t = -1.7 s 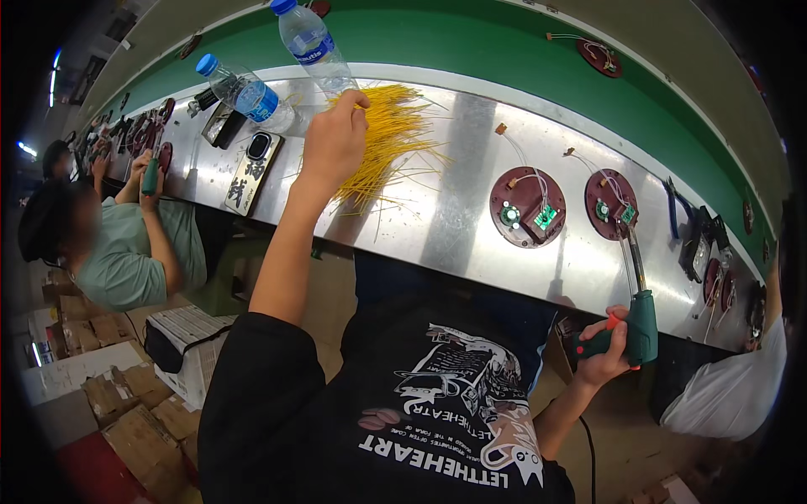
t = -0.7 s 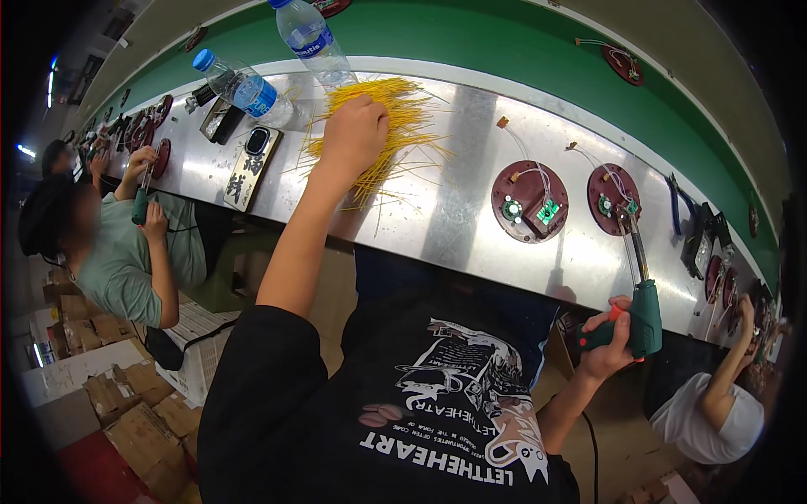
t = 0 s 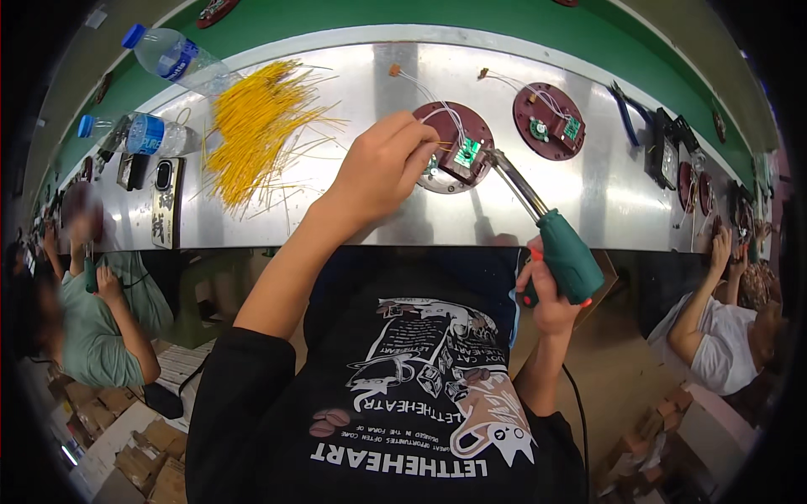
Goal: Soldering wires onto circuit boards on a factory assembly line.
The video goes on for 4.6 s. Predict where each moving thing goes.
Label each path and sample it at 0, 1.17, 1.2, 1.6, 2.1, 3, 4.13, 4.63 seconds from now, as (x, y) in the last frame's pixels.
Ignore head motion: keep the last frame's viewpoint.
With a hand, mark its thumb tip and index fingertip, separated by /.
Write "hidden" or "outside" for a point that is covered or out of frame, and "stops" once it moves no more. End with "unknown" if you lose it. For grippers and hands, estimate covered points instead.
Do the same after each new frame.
green soldering gun: (566, 256) (562, 240) (562, 241) (568, 232) (580, 240) (563, 242) (573, 243) (563, 235)
thin yellow wire: (439, 144) (456, 149) (456, 150) (455, 150) (454, 149) hidden hidden hidden
left hand: (432, 150)/(432, 145) (442, 150)/(443, 146) (442, 150)/(444, 146) (442, 150)/(443, 145) (439, 152)/(445, 146) stops
right hand: (538, 263)/(541, 239) (533, 254)/(535, 224) (534, 254)/(535, 225) (539, 251)/(538, 223) (547, 250)/(549, 229) (534, 256)/(537, 226) (547, 252)/(547, 222) (534, 249)/(535, 223)

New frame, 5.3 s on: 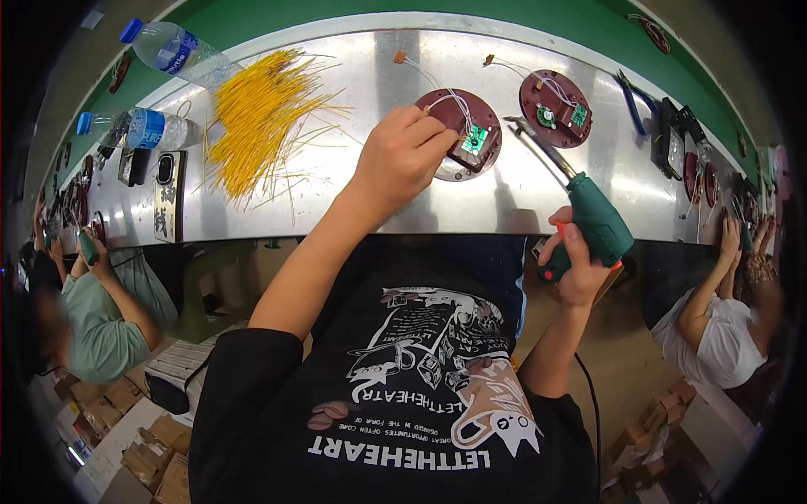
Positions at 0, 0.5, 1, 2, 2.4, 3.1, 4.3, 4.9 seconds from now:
green soldering gun: (598, 219) (637, 206) (632, 200) (624, 211) (619, 212) (628, 202) (610, 188) (604, 185)
maroon disc with circuit board: (456, 134) (456, 134) (456, 134) outside outside stops
maroon disc with circuit board: hidden outside outside outside outside (459, 126) (435, 118) (439, 127)
left hand: (443, 148)/(453, 138) (452, 157)/(455, 149) (445, 156)/(456, 144) outside outside (477, 142)/(486, 114) (441, 121)/(457, 105) (434, 122)/(453, 105)
right hand: (571, 225)/(570, 203) (632, 202)/(613, 186) (620, 199)/(603, 187) (612, 208)/(603, 194) (606, 207)/(598, 193) (613, 197)/(606, 186) (595, 182)/(580, 178) (589, 180)/(575, 175)

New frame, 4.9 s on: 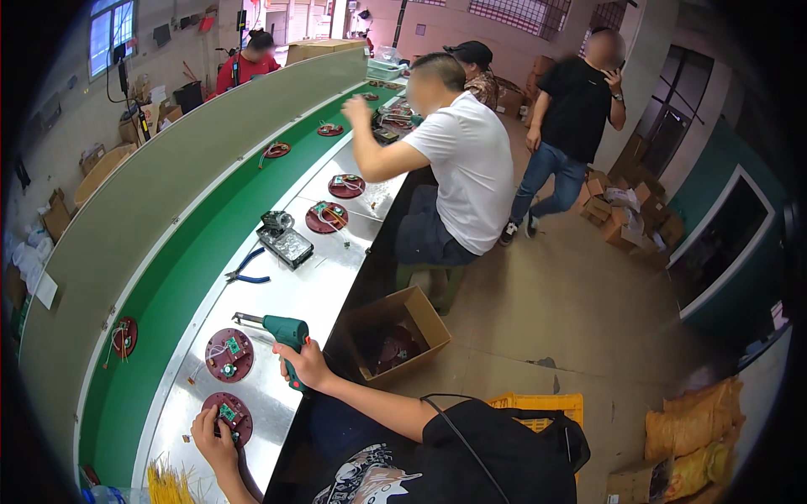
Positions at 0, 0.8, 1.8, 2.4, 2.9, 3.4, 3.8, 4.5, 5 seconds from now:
green soldering gun: (286, 331) (293, 330) (308, 321) (294, 321) (289, 379) (286, 382) (284, 380) (288, 363) (284, 376)
thin yellow wire: hidden hidden hidden (175, 454) (220, 413) (223, 413) (223, 413) (223, 412) hidden
left hand: (219, 424)/(212, 408) (179, 487)/(174, 486) (167, 482)/(165, 481) (178, 457)/(177, 456) (229, 422)/(224, 421) stops
right hand: (277, 346)/(275, 352) (294, 343)/(292, 347) (297, 338)/(294, 343) (294, 335)/(286, 338) (295, 398)/(280, 390) (295, 403)/(278, 396) (293, 402)/(277, 395) (291, 389)/(276, 375) (289, 399)/(274, 388)

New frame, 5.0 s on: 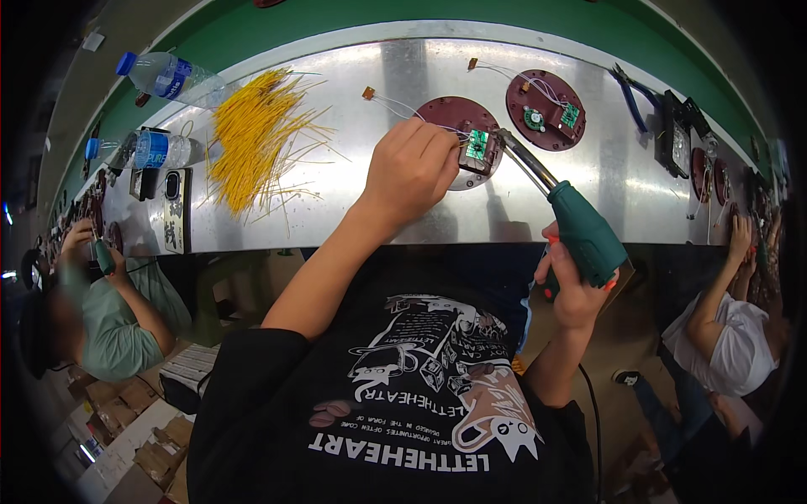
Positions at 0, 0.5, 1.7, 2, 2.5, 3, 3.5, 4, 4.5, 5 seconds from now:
green soldering gun: (585, 232) (571, 232) (635, 189) (640, 192) (627, 189) (633, 194) (634, 186) (639, 189) (638, 187) (630, 187)
maroon disc with circuit board: (456, 144) (456, 144) (456, 144) (460, 131) outside stops
maroon disc with circuit board: (222, 15) (222, 15) (222, 15) (222, 15) outside (423, 31) (422, 123) (436, 139) stops
left hand: (452, 154)/(453, 147) (451, 154)/(456, 145) (452, 154)/(456, 144) (466, 146)/(474, 113) outside (420, 56)/(410, 31) (435, 162)/(435, 142) (378, 148)/(384, 127) (304, 121)/(305, 115) (359, 125)/(359, 119)
right hand: (554, 248)/(557, 217) (545, 248)/(546, 217) (617, 195)/(600, 176) (630, 191)/(606, 176) (616, 190)/(599, 178) (618, 191)/(601, 179) (620, 185)/(600, 174) (627, 188)/(605, 175) (624, 185)/(605, 174) (614, 192)/(597, 177)

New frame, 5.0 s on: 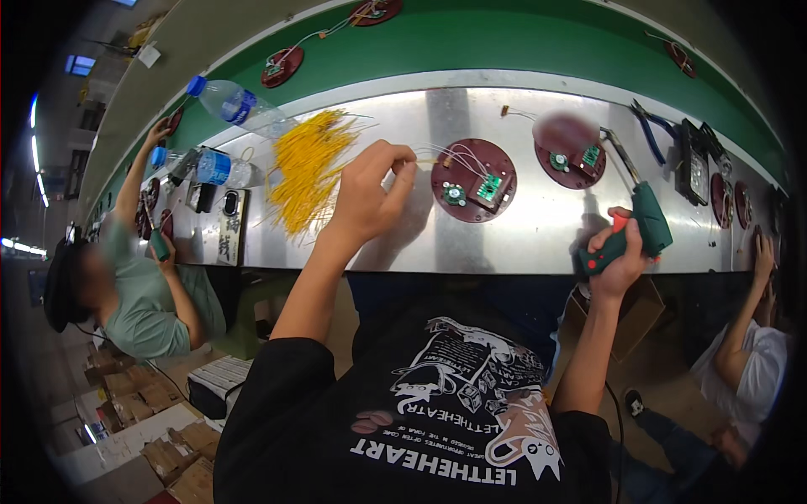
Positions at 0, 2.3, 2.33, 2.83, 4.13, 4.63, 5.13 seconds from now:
green soldering gun: (649, 218) (583, 265) (583, 265) (571, 262) (640, 227) (655, 212) (654, 212)
thin yellow wire: (422, 161) (471, 184) (471, 184) (471, 184) (471, 192) (444, 179) (444, 179)
left hand: (408, 165)/(408, 160) (460, 189)/(463, 182) (460, 190)/(463, 182) (460, 189)/(463, 183) (461, 195)/(463, 190) (430, 144)/(432, 139) (393, 131)/(400, 125)
right hand: (634, 223)/(619, 211) (556, 280)/(558, 252) (555, 281)/(557, 253) (548, 278)/(547, 253) (619, 232)/(616, 212) (643, 216)/(624, 208) (641, 216)/(624, 210)

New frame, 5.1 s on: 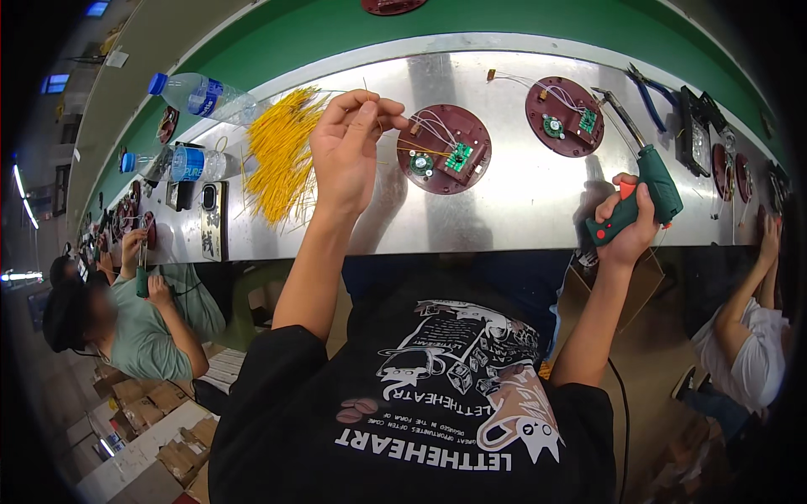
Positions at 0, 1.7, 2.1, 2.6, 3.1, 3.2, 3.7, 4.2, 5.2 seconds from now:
green soldering gun: (657, 183) (630, 170) (643, 180) (631, 185) (640, 192) (643, 198) (648, 192) (667, 198) (621, 215)
maroon disc with circuit board: (444, 149) (444, 149) (439, 151) (406, 38) outside outside outside outside hidden
maroon disc with circuit board: (395, 4) (395, 4) (395, 4) (395, 4) outside outside (484, 152) (469, 155) (464, 153)
left hand: (368, 103)/(376, 97) (333, 105)/(349, 91) (434, 147)/(443, 112) (384, 61)/(389, 22) (477, 16)/outside (488, 26)/outside (488, 160)/(453, 147) (475, 153)/(482, 135) (469, 169)/(442, 114)
right hand: (643, 187)/(625, 179) (615, 179)/(605, 183) (631, 180)/(613, 175) (617, 181)/(602, 178) (626, 185)/(610, 179) (628, 187)/(611, 181) (631, 188)/(614, 182) (654, 196)/(632, 182) (602, 224)/(593, 199)

